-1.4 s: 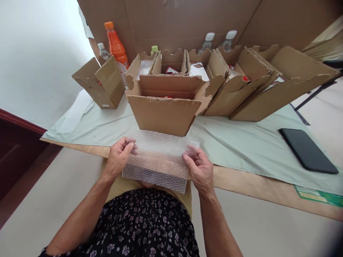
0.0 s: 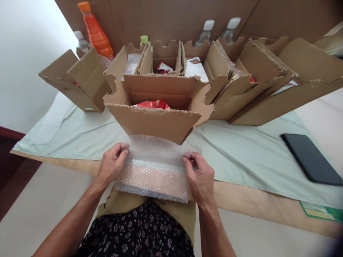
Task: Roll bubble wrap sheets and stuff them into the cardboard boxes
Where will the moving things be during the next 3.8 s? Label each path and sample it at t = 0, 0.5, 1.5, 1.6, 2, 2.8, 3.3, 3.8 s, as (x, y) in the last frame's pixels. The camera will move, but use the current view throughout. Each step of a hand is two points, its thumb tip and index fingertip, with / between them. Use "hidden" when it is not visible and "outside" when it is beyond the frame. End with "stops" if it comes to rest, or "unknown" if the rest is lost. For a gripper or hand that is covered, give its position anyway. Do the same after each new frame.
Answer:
wide bubble wrap sheet: (154, 168) (159, 169) (153, 168) (155, 169) (154, 170) (151, 181) (151, 164) (152, 164)
left hand: (128, 150)/(128, 146) (143, 162)/(151, 158) (121, 176)/(129, 169) (125, 168)/(129, 160) (130, 161)/(126, 156) (144, 175)/(156, 169) (139, 181)/(141, 157) (138, 174)/(142, 162)
right hand: (186, 158)/(185, 155) (175, 174)/(171, 166) (185, 192)/(176, 188) (185, 183)/(180, 178) (179, 171)/(183, 162) (152, 217)/(144, 206) (161, 202)/(168, 174) (158, 197)/(152, 185)

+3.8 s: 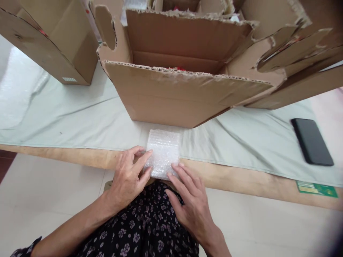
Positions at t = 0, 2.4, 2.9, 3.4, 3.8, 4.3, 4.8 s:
wide bubble wrap sheet: (163, 153) (202, 86) (209, 84) (228, 91) (210, 96) (130, 90) (85, 65)
cardboard box with red snack bags: (177, 75) (177, 75) (177, 75) (194, 94) (172, 104) (91, 106) (72, 105)
right hand: (172, 188)/(166, 177) (191, 90)/(219, 84) (301, 80)/(279, 76) (223, 129)/(222, 123) (212, 148)/(210, 147) (130, 129)/(137, 112) (105, 82)/(106, 47)

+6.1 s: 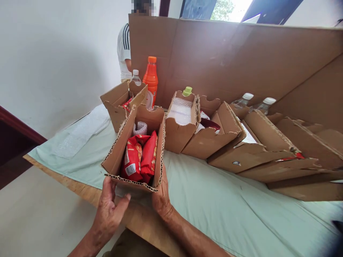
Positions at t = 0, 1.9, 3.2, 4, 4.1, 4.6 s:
wide bubble wrap sheet: (140, 129) (154, 105) stops
cardboard box with red snack bags: (138, 151) (153, 120) stops
cardboard box with red and pink snack packs: (122, 101) (122, 101) (224, 174) (205, 169) (206, 170) (240, 176)
long bubble wrap strip: (81, 132) hidden (88, 126) (154, 188) stops
left hand: (130, 187)/(119, 170) (47, 147)/(45, 117) (83, 147)/(82, 145) (161, 186)/(156, 163) (164, 182)/(159, 158) (187, 192)/(187, 166)
right hand: (158, 170)/(156, 155) (172, 189)/(164, 181) (213, 216)/(217, 206) (224, 219)/(229, 202) (220, 210)/(223, 199) (241, 203)/(243, 201)

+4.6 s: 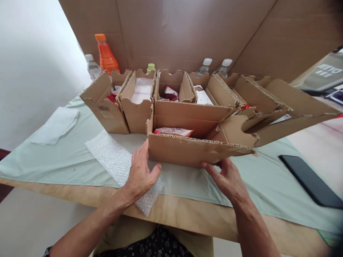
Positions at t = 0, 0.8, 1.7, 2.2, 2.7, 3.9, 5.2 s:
long bubble wrap strip: (122, 168) (123, 174) (164, 184) (141, 200) (133, 197) (129, 175) (128, 194)
left hand: (156, 163)/(151, 141) (106, 176)/(107, 167) (120, 173)/(118, 170) (119, 148)/(120, 133) (114, 215)/(129, 194) (117, 206)/(122, 190) (126, 207)/(132, 192)
right hand: (202, 160)/(206, 159) (156, 186)/(156, 188) (206, 195)/(207, 197) (164, 256)/(153, 233) outside/(129, 239) (137, 196)/(132, 195) (136, 202)/(131, 196)

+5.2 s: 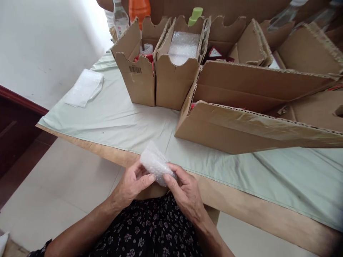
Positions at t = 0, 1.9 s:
long bubble wrap strip: (157, 164) (267, 114)
left hand: (157, 175)/(159, 163) (184, 136)/(173, 103)

